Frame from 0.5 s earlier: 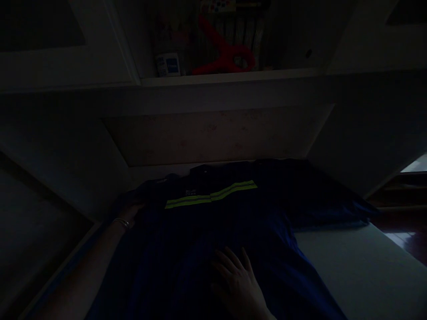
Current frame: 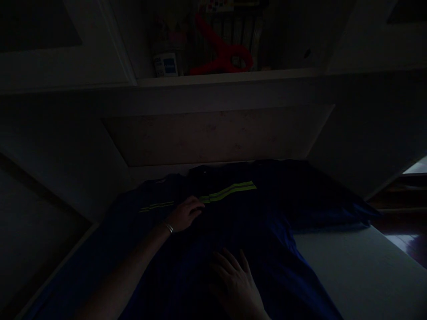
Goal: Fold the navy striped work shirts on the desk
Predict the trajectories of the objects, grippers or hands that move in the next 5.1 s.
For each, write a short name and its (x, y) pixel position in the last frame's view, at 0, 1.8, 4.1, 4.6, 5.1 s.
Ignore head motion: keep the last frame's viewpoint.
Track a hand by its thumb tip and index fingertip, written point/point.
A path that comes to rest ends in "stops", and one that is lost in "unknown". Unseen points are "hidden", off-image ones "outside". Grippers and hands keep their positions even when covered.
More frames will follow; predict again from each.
navy work shirt with wide yellow-green stripe: (220, 249) hidden hidden hidden (217, 263)
left hand: (200, 208)/(202, 204) (190, 208)/(187, 200) unknown

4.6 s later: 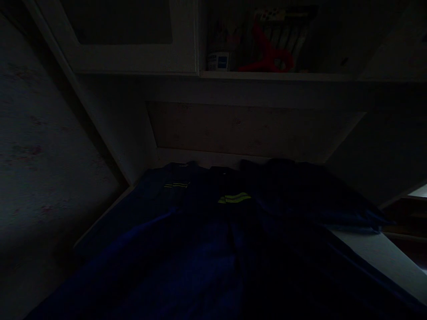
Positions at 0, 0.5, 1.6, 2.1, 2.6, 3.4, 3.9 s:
navy work shirt with wide yellow-green stripe: hidden (230, 228) (243, 190) (299, 187) (295, 189) stops
blue work shirt with thin yellow stripes: (140, 209) (140, 209) (140, 209) (140, 209) (140, 209) (157, 227) (233, 238)

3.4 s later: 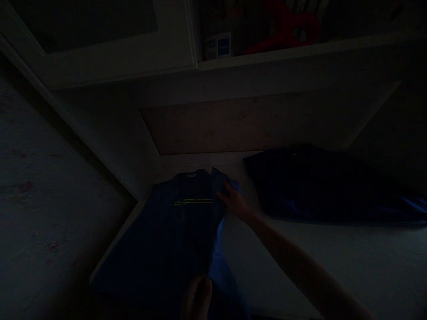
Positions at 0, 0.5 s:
blue work shirt with thin yellow stripes: (173, 244) (265, 250)
right hand: (218, 193)/(223, 181) (294, 185)/(297, 179)

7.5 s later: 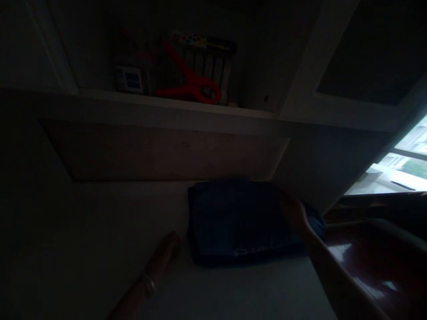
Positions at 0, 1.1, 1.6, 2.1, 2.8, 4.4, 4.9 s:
blue work shirt with thin yellow stripes: (247, 220) (236, 219) (236, 219) (236, 219) (236, 219) (248, 219) (239, 217)
left hand: (179, 234)/(177, 233) (149, 262)/(135, 280) (151, 265)/(136, 283) (151, 265)/(137, 282) (152, 271)/(137, 284) (185, 221)/(183, 223) (189, 203)/(188, 203)
right hand: (277, 199)/(277, 195) (165, 258)/(174, 273) (164, 260)/(172, 276) (164, 261)/(172, 276) (164, 261)/(172, 276) (268, 199)/(274, 197) (270, 210)/(270, 207)

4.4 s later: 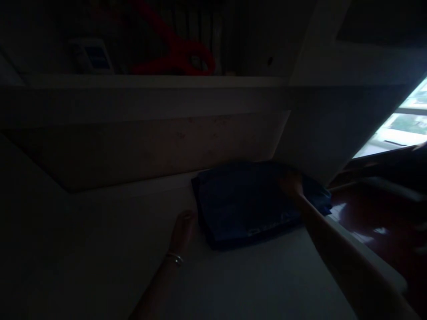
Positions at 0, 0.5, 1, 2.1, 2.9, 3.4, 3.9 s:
blue work shirt with thin yellow stripes: (257, 200) (249, 201) hidden outside outside outside (111, 307)
left hand: (195, 214)/(194, 215) (196, 196)/(194, 195) (146, 269)/(145, 273) (25, 287)/(29, 267) outside outside outside
right hand: (274, 178)/(280, 174) (278, 188)/(277, 185) unknown

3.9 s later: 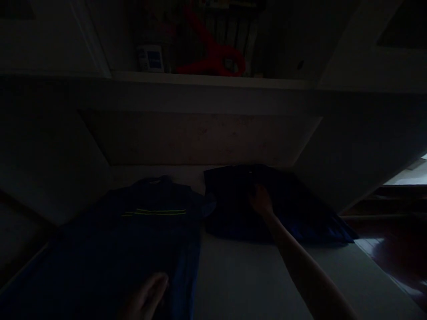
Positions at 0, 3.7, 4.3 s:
navy work shirt with wide yellow-green stripe: (270, 204) (132, 275) (145, 240)
left hand: (163, 286)/(169, 281) (79, 261)/(79, 248) (159, 240)/(161, 226)

